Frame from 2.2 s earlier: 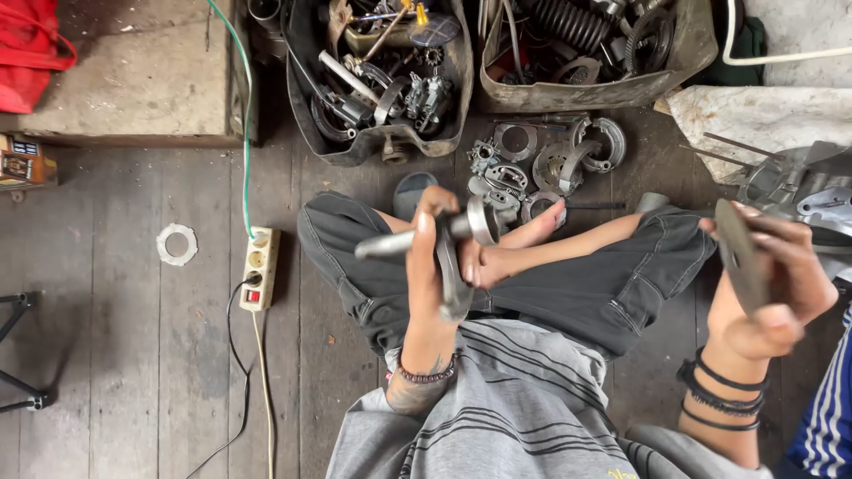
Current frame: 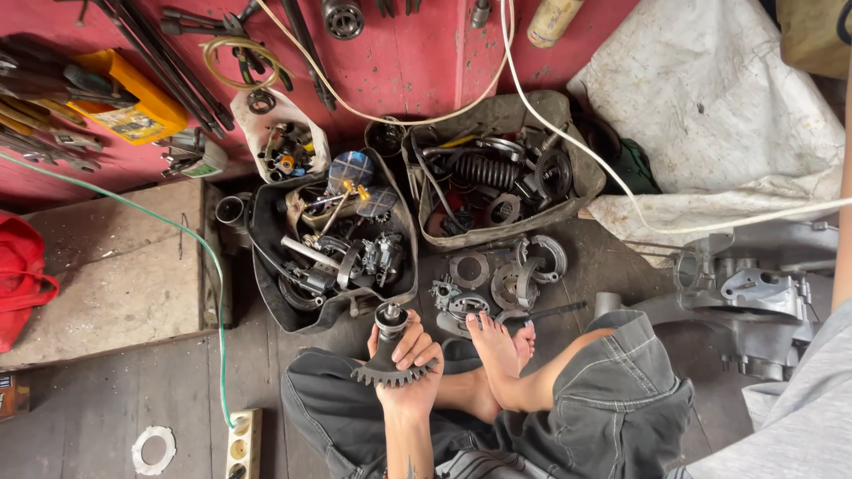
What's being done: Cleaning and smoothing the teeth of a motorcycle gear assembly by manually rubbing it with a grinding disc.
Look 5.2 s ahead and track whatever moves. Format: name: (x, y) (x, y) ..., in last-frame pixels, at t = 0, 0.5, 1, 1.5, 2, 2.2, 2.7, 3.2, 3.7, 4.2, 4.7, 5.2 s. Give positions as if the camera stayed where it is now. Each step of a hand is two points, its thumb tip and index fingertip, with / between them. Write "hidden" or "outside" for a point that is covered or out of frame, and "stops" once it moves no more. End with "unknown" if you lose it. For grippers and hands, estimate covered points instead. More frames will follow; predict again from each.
toothed sector gear with shaft: (390, 354) (391, 357) (411, 391) (423, 425) (408, 424) (396, 426) (396, 442) outside outside outside outside (436, 458)
grinding disc with blue label: hidden (702, 16) (690, 295) (599, 471) (522, 378) (538, 325) (545, 301) (615, 386) outside outside outside outside
left hand: (378, 324)/(404, 313) (378, 330)/(405, 317) (382, 362)/(421, 351) (380, 414)/(431, 356) (368, 420)/(418, 364) (347, 428)/(404, 364) (343, 445)/(409, 376) outside/(428, 444) outside outside (422, 470)/(453, 455) (421, 431)/(448, 431)

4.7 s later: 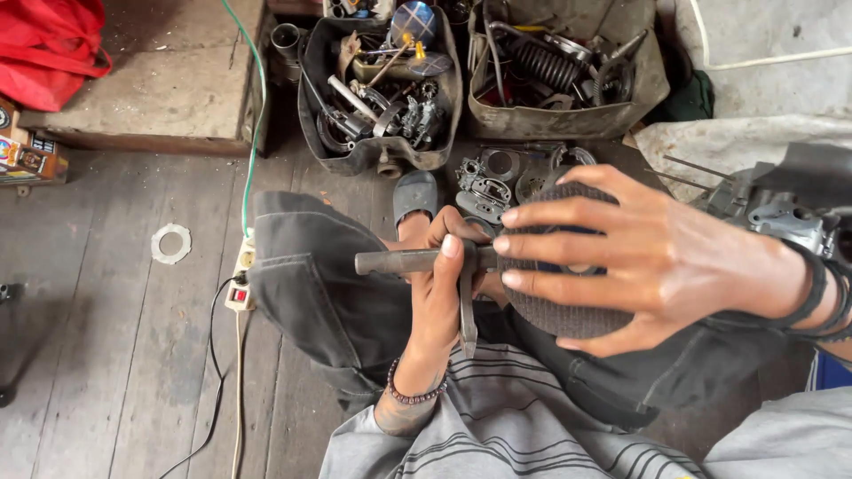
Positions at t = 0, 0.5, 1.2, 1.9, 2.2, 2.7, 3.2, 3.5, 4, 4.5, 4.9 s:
toothed sector gear with shaft: (466, 269) (463, 246) (452, 256) (460, 258) (468, 262) (468, 255) (489, 258) (488, 237) (453, 178) (455, 181) (452, 187)
grinding disc with blue label: (572, 261) (557, 266) (544, 261) (573, 247) (590, 234) (587, 241) (605, 250) (605, 205) (525, 149) (522, 160) (506, 173)
left hand: (454, 239)/(479, 247) (458, 215)/(478, 231) (441, 228)/(467, 239) (442, 226)/(474, 237) (453, 240)/(482, 238) (454, 231)/(489, 235) (479, 231)/(507, 237) (480, 200)/(509, 218) (446, 151)/(463, 163) (451, 159)/(465, 171) (446, 164)/(460, 177)
right hand: (570, 335)/(510, 274) (552, 341)/(498, 261) (530, 326)/(492, 273) (554, 343)/(514, 240) (578, 306)/(529, 232) (565, 311)/(529, 239) (584, 314)/(554, 261) (570, 273)/(549, 200) (507, 201)/(481, 152) (510, 210)/(486, 163) (497, 220)/(468, 177)

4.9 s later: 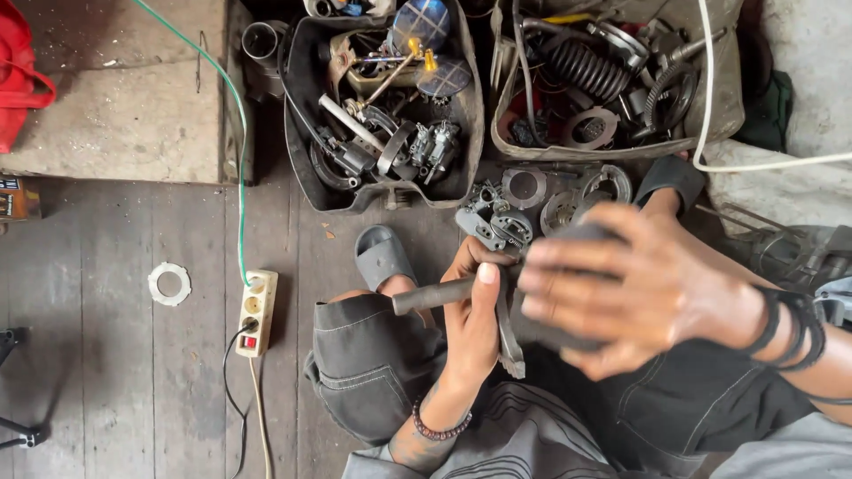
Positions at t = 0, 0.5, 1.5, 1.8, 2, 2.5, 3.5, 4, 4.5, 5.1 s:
toothed sector gear with shaft: (499, 293) (511, 273) (487, 264) (482, 255) (496, 259) (513, 254) (520, 302) (519, 309) (521, 309) (508, 322)
grinding disc with blue label: (572, 289) (634, 266) (577, 274) (591, 277) (600, 281) (672, 233) (673, 277) (646, 292) (622, 316) (636, 262)
left hand: (493, 266)/(509, 271) (525, 240)/(533, 257) (494, 229)/(502, 246) (501, 229)/(505, 246) (509, 226)/(515, 247) (506, 217)/(532, 233) (566, 282)/(545, 275) (563, 285)/(541, 278) (564, 282)/(539, 275) (550, 302)/(522, 291)
right hand: (557, 344)/(523, 297) (593, 319)/(574, 277) (536, 304)/(514, 294) (540, 282)/(531, 307) (546, 290)/(536, 300) (664, 212)/(651, 183) (639, 291)/(617, 292) (590, 314)/(584, 309) (574, 321)/(564, 325) (669, 305)/(600, 247)

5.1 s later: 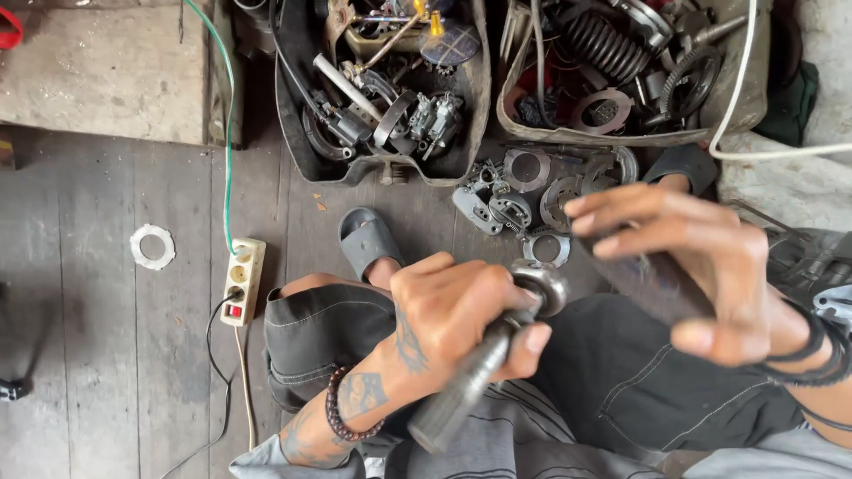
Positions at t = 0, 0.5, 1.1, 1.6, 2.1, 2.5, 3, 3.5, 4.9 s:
toothed sector gear with shaft: (499, 335) (515, 368) (478, 338) (499, 294) (499, 279) (495, 275) (496, 274) (498, 271) (538, 266)
grinding disc with blue label: (644, 277) (617, 289) (681, 258) (655, 283) (640, 303) (659, 302) (662, 284) (683, 235) (682, 266)
left hand: (546, 318)/(517, 302) (563, 329)/(534, 319) (510, 327)/(501, 314) (523, 269)/(519, 277) (512, 238)/(508, 263) (512, 238)/(512, 260) (512, 239)/(513, 263) (513, 232)/(516, 254) (548, 292)/(552, 257)
right hand: (677, 330)/(606, 255) (592, 365)/(578, 310) (659, 318)/(649, 237) (614, 355)/(619, 296) (590, 315)/(582, 304) (616, 361)/(621, 307) (591, 324)/(594, 309) (623, 297)/(634, 239) (702, 332)/(673, 237)

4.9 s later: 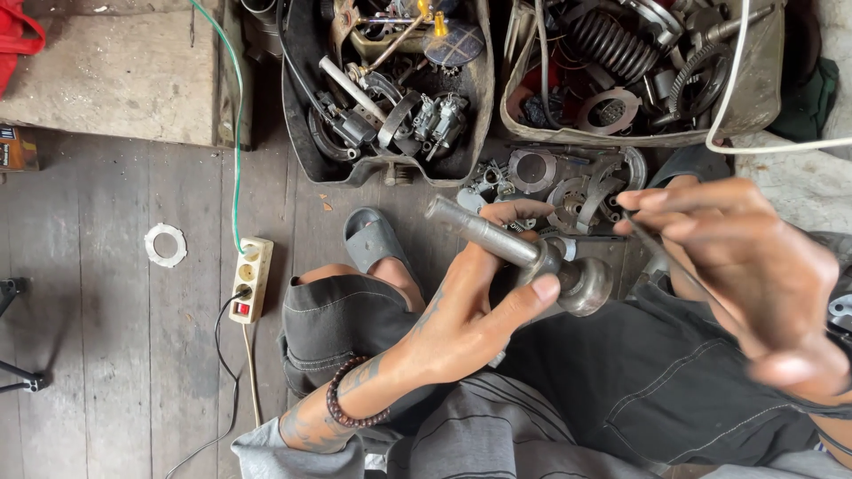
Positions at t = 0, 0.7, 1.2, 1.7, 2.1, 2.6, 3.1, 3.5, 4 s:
toothed sector gear with shaft: (532, 263) (480, 233) (418, 240) (409, 241) (468, 224) (477, 240) (516, 276) (509, 281) (540, 295)
grinding disc with blue label: (676, 266) (714, 175) (643, 277) (619, 269) (599, 283) (600, 285) (599, 388) (577, 412) (563, 411)
thin black-handled wire brush: (588, 237) (588, 237) hidden hidden hidden (575, 243) (625, 284) (559, 302) (566, 308)
left hand: (542, 289)/(547, 255) (476, 214)/(509, 197) (381, 218)/(421, 208) (364, 257)/(431, 225) (457, 278)/(483, 227) (528, 331)/(472, 204) (552, 333)/(521, 226) (548, 324)/(515, 228) (553, 309)/(549, 244)
right hand: (695, 332)/(667, 238) (836, 125)/(664, 100) (608, 232)/(598, 259) (727, 144)/(690, 142) (573, 249)/(587, 239) (581, 256)/(588, 251) (602, 309)/(574, 320) (557, 338)/(538, 348) (557, 338)/(536, 344)

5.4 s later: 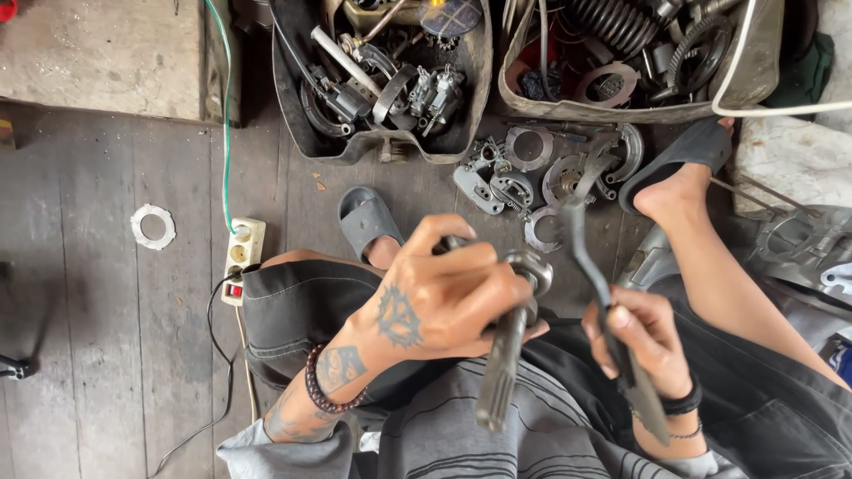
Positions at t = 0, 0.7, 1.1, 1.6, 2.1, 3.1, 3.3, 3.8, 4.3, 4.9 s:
toothed sector gear with shaft: (513, 319) (496, 262) (482, 220) (527, 250) (566, 292) (566, 198) (572, 197) (522, 172) (550, 236) (558, 241)
grinding disc with blue label: (644, 397) (635, 390) (598, 375) (559, 298) (681, 328) (677, 245) (627, 237) (615, 222) (720, 235) (781, 222)
thin black-handled wire brush: (588, 266) (635, 304) (564, 274) hidden hidden hidden hidden hidden hidden hidden
left hand: (546, 312)/(514, 299) (502, 246)/(510, 214) (474, 198)/(491, 190) (517, 251)/(532, 223) (567, 279)/(574, 275) (635, 296)/(598, 237) (621, 272)/(609, 198) (568, 249)/(559, 198) (566, 278)/(563, 289) (556, 253)/(561, 266)
right hand: (614, 320)/(593, 343) (632, 340)/(600, 357) (576, 296)/(551, 327) (566, 240)/(565, 246) (589, 242)/(559, 215) (759, 60)/(749, 50) (662, 100)/(711, 84) (556, 299)/(617, 214) (633, 288)/(647, 242) (717, 214)/(685, 214)

